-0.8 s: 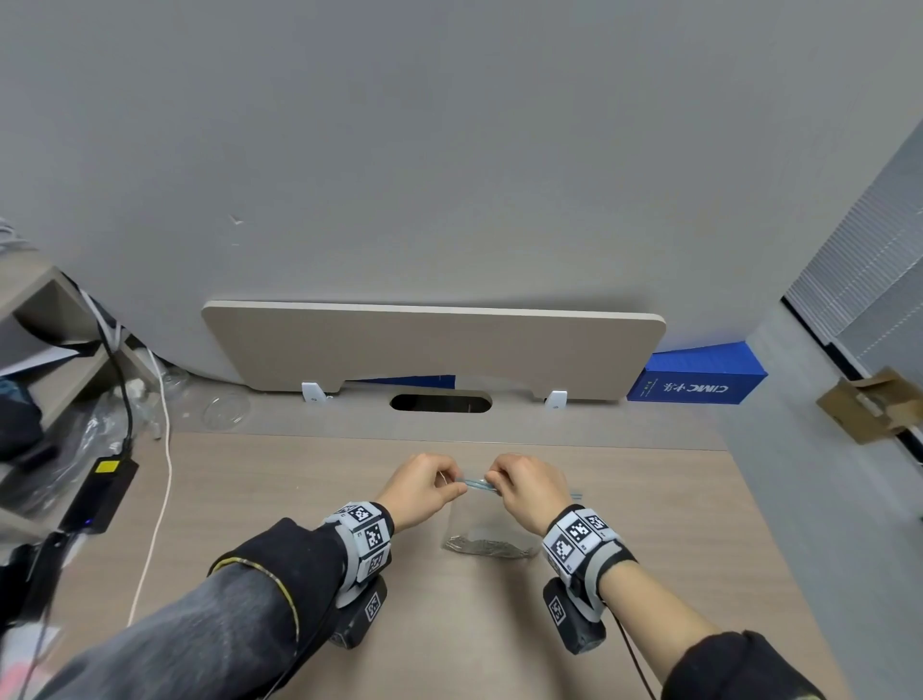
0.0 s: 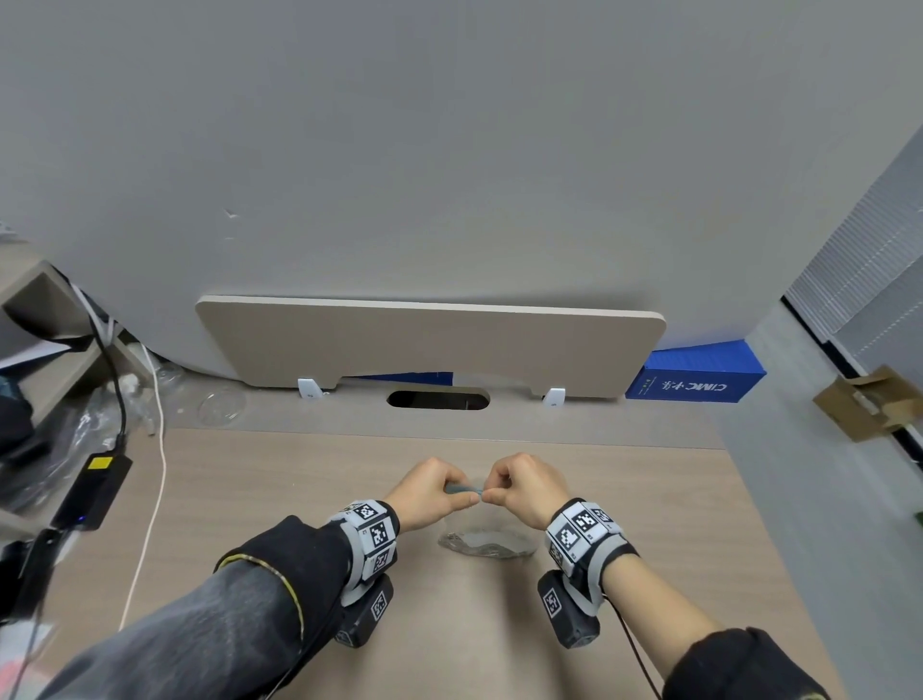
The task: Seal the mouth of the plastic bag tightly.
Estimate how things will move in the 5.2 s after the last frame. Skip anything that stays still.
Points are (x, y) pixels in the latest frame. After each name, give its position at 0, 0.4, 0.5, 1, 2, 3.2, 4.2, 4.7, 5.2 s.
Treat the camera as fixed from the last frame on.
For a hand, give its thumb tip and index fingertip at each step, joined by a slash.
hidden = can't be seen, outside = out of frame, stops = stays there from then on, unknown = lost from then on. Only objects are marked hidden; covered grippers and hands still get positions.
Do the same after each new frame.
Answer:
left hand: (477, 495)/(468, 506) (473, 500)/(466, 504) (476, 498)/(468, 501) (482, 496)/(473, 489) (476, 476)/(470, 485) (489, 482)/(485, 486) (489, 482)/(483, 486) (484, 482)/(481, 487) (473, 477)/(466, 480)
right hand: (483, 494)/(492, 496) (486, 496)/(495, 501) (486, 494)/(495, 497) (497, 490)/(512, 494) (522, 474)/(516, 478) (508, 478)/(510, 481) (497, 485)/(505, 491) (491, 484)/(497, 488) (494, 479)/(501, 484)

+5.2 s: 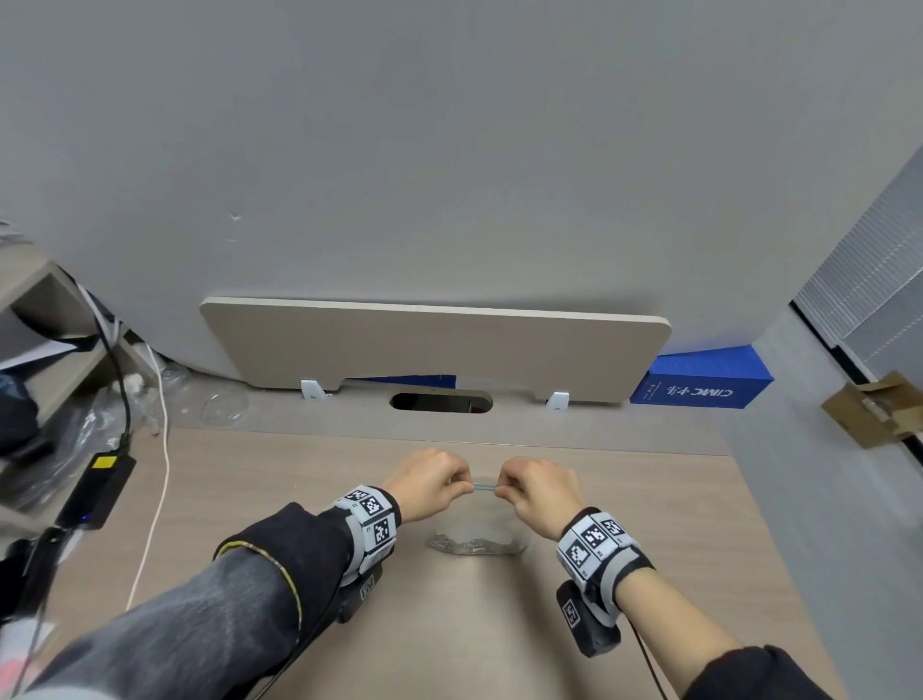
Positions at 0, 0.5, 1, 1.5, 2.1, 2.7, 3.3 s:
clear zip bag with small metal parts: (479, 522) (482, 518) (486, 517) (485, 502) (508, 498) (607, 529) (644, 533)
left hand: (475, 482)/(468, 485) (470, 476)/(463, 478) (457, 474)/(452, 478) (450, 458)/(444, 461) (465, 453)/(458, 458) (557, 491)/(557, 503) (571, 480)/(578, 474)
right hand: (496, 485)/(503, 490) (490, 485)/(502, 491) (478, 490)/(488, 484) (519, 471)/(532, 476) (575, 474)/(576, 492) (686, 508)/(695, 520) (677, 507)/(682, 472)

